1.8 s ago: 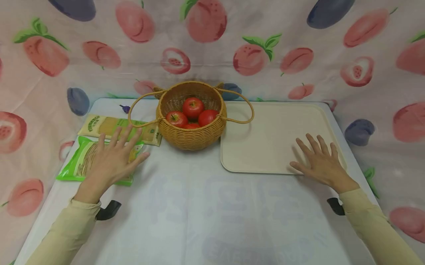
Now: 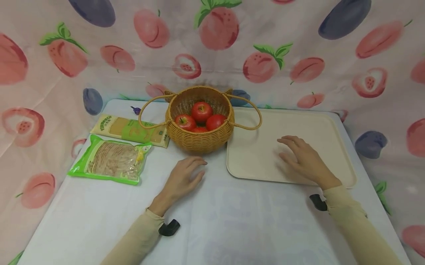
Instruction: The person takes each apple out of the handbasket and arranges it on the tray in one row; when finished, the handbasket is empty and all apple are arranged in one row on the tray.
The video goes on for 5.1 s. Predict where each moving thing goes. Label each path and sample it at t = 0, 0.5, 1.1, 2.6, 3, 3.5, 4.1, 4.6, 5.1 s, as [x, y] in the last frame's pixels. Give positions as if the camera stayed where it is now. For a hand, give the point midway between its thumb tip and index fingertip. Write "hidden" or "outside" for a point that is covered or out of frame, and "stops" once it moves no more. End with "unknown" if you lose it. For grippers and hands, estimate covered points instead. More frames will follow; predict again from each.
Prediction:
left hand: [206, 168] [218, 171] [230, 174] stops
right hand: [280, 148] [270, 143] [257, 134] [219, 118] [212, 123] [201, 134] [198, 134] [194, 139] [191, 140]

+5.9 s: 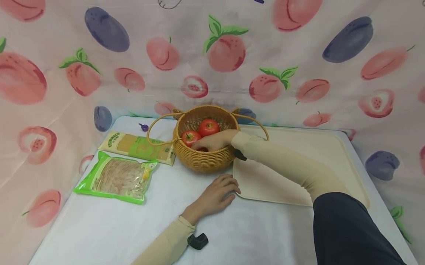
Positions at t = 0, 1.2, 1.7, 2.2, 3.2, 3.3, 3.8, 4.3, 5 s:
red apple: hidden [211, 136] [218, 130] [228, 124] [252, 122] [255, 123] [267, 126] [277, 131] [283, 138]
right hand: [196, 156] [207, 136] [214, 129] [224, 123] [246, 120] [249, 121] [261, 124] [272, 128] [278, 134]

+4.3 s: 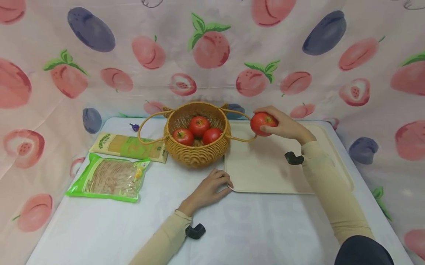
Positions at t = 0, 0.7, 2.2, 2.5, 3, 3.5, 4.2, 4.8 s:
red apple: [263, 124] [269, 130] [262, 140] stops
right hand: [258, 121] [265, 127] [261, 134] [261, 134] [263, 131] [263, 126] [249, 123] [237, 122]

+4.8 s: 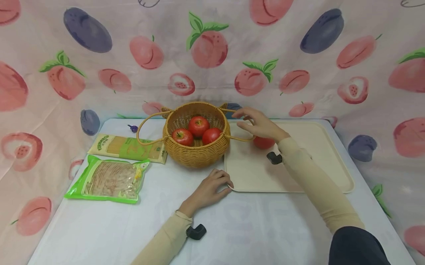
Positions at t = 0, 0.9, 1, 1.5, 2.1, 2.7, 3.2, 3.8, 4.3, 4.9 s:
right hand: [236, 121] [225, 121] [224, 121] [222, 121] [215, 125] [210, 129] [207, 135] [207, 138] [204, 140] [203, 146]

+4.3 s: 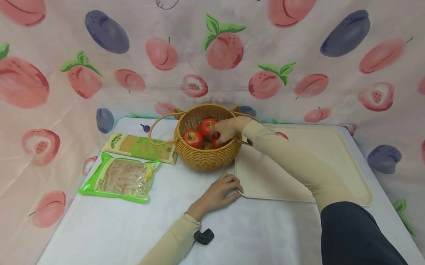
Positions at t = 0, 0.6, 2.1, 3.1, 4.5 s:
red apple: [219, 141] [217, 143] [214, 135] [224, 126] [263, 125]
left hand: [242, 193] [243, 194] [242, 193] [244, 195] [250, 199]
right hand: [215, 143] [214, 149] [210, 135] [221, 123] [261, 122]

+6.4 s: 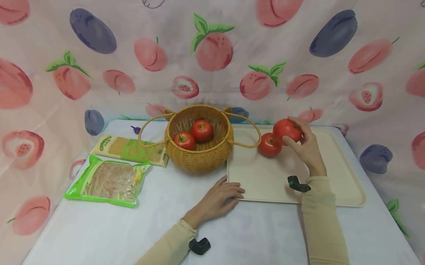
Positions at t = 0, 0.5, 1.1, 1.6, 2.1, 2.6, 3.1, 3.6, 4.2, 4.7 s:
red apple: [287, 132] [290, 134] [294, 137] [295, 141] [294, 142] stops
right hand: [286, 128] [288, 129] [293, 132] [292, 136] [291, 139] [289, 140] [288, 141] [288, 140] [282, 130] [258, 131]

